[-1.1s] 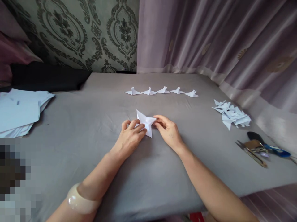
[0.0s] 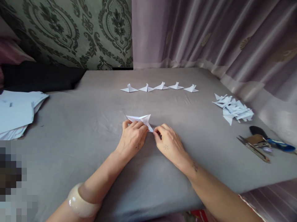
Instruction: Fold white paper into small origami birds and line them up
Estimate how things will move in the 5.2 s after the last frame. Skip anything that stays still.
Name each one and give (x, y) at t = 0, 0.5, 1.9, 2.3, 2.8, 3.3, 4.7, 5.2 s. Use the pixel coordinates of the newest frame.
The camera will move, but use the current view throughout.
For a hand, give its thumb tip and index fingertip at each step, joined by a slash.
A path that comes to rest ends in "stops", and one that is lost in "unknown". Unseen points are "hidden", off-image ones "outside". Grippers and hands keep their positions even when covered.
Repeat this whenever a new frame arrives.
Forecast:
left hand: (147, 129)/(147, 132) (147, 128)/(147, 133) (147, 128)/(147, 133) (147, 128)/(146, 132) (148, 128)/(147, 133) (148, 128)/(147, 133) (147, 128)/(146, 131) (141, 127)/(141, 129)
right hand: (156, 133)/(154, 134) (159, 134)/(156, 134) (156, 132)/(154, 135) (156, 132)/(155, 134) (162, 139)/(153, 137) (162, 143)/(152, 136) (157, 143)/(149, 138) (154, 141)/(148, 136)

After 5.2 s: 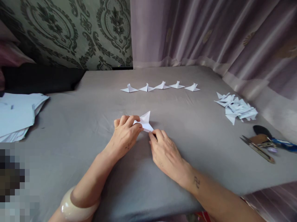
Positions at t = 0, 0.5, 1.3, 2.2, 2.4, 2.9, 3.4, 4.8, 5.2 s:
white folded origami paper: (143, 121) (144, 120) (146, 122) (153, 121) (153, 121) (149, 121) (148, 120) (147, 124) (146, 124)
left hand: (141, 128)/(141, 130) (141, 128)/(143, 128) (141, 126)/(144, 125) (141, 135)/(144, 134) (142, 132)/(143, 132) (140, 127)/(141, 130) (139, 128)/(141, 130) (138, 136)/(145, 128) (135, 142)/(141, 131)
right hand: (155, 142)/(148, 137) (152, 140)/(147, 131) (150, 141)/(149, 137) (153, 134)/(152, 135) (153, 132)/(153, 136) (152, 126)/(154, 131) (153, 125)/(153, 127) (152, 126)/(150, 124) (153, 126)/(151, 125)

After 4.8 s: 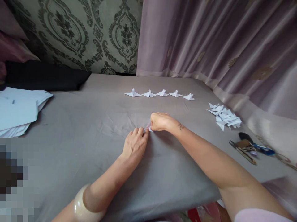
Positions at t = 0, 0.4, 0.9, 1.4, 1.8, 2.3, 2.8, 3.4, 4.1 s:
white folded origami paper: (150, 126) (149, 126) (149, 126) (149, 126) (156, 123) (154, 122) stops
left hand: (141, 137)/(147, 130) (138, 142)/(144, 132) (149, 140)/(150, 140) (152, 139)/(150, 139) (152, 139)/(152, 134) (152, 140)/(154, 133) (155, 142)/(154, 132) (154, 141)/(153, 132) (154, 139)/(153, 130)
right hand: (154, 128)/(153, 127) (156, 128)/(153, 127) (156, 128)/(152, 127) (153, 126)/(152, 125) (171, 126)/(168, 126) (161, 133)/(156, 128) (161, 135)/(155, 128) (162, 133)/(154, 124) (162, 135)/(154, 128)

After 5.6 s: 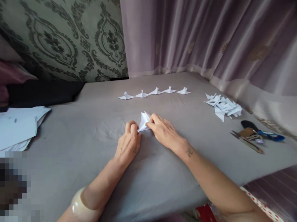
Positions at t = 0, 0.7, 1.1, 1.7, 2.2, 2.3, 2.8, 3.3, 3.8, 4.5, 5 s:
white folded origami paper: (144, 122) (154, 137) (151, 135) (145, 133) (146, 135) (147, 136) (148, 140) (147, 135) (148, 138) (145, 142) (150, 141)
left hand: (138, 134)/(139, 129) (150, 138)/(150, 137) (146, 134)/(146, 135) (143, 133)/(146, 133) (143, 133)/(144, 134) (143, 133)/(144, 134) (144, 134)/(142, 136) (140, 131)/(136, 128) (145, 136)/(144, 130) (142, 133)/(141, 137) (134, 127)/(133, 131)
right hand: (153, 126)/(148, 129) (155, 125)/(163, 134) (159, 121)/(157, 122) (151, 132)/(145, 133) (152, 131)/(150, 134) (153, 131)/(150, 133) (149, 132)/(144, 132) (152, 129)/(145, 126) (152, 130)/(151, 133) (149, 133)/(149, 136) (152, 128)/(155, 134)

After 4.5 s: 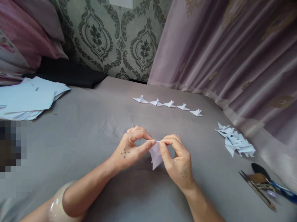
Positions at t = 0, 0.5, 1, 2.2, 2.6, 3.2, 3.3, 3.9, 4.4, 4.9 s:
white folded origami paper: (156, 153) (160, 153) (160, 141) (163, 143) (158, 137) (155, 133) (158, 133) (159, 136) stops
left hand: (156, 142)/(153, 146) (148, 133)/(146, 138) (158, 144)/(153, 139) (158, 138)/(159, 140) (154, 128)/(153, 131) (154, 126)/(152, 124) (157, 130)/(156, 126) (159, 136)/(159, 134) (158, 135)/(158, 133) (159, 136)/(160, 136)
right hand: (162, 145)/(162, 148) (165, 141)/(166, 148) (168, 135)/(164, 134) (174, 151)/(176, 136) (168, 138)/(167, 132) (162, 135)/(161, 131) (164, 135)/(163, 130) (164, 137)/(161, 133) stops

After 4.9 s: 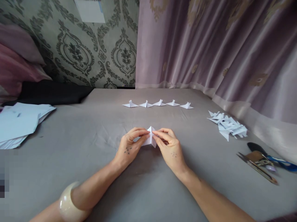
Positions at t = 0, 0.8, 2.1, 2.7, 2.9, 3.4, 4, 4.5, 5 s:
left hand: (149, 135)/(151, 135) (149, 135)/(150, 137) (149, 138)/(152, 139) (150, 140)/(156, 135) (150, 139)/(155, 135) (149, 139)/(154, 135) (151, 141)/(157, 137) (149, 139)/(153, 138) (151, 139)/(152, 138)
right hand: (156, 136)/(152, 133) (155, 137)/(151, 137) (157, 141)/(153, 139) (158, 142)/(154, 138) (159, 141)/(155, 139) (158, 140)/(154, 141) (160, 141)/(157, 144) stops

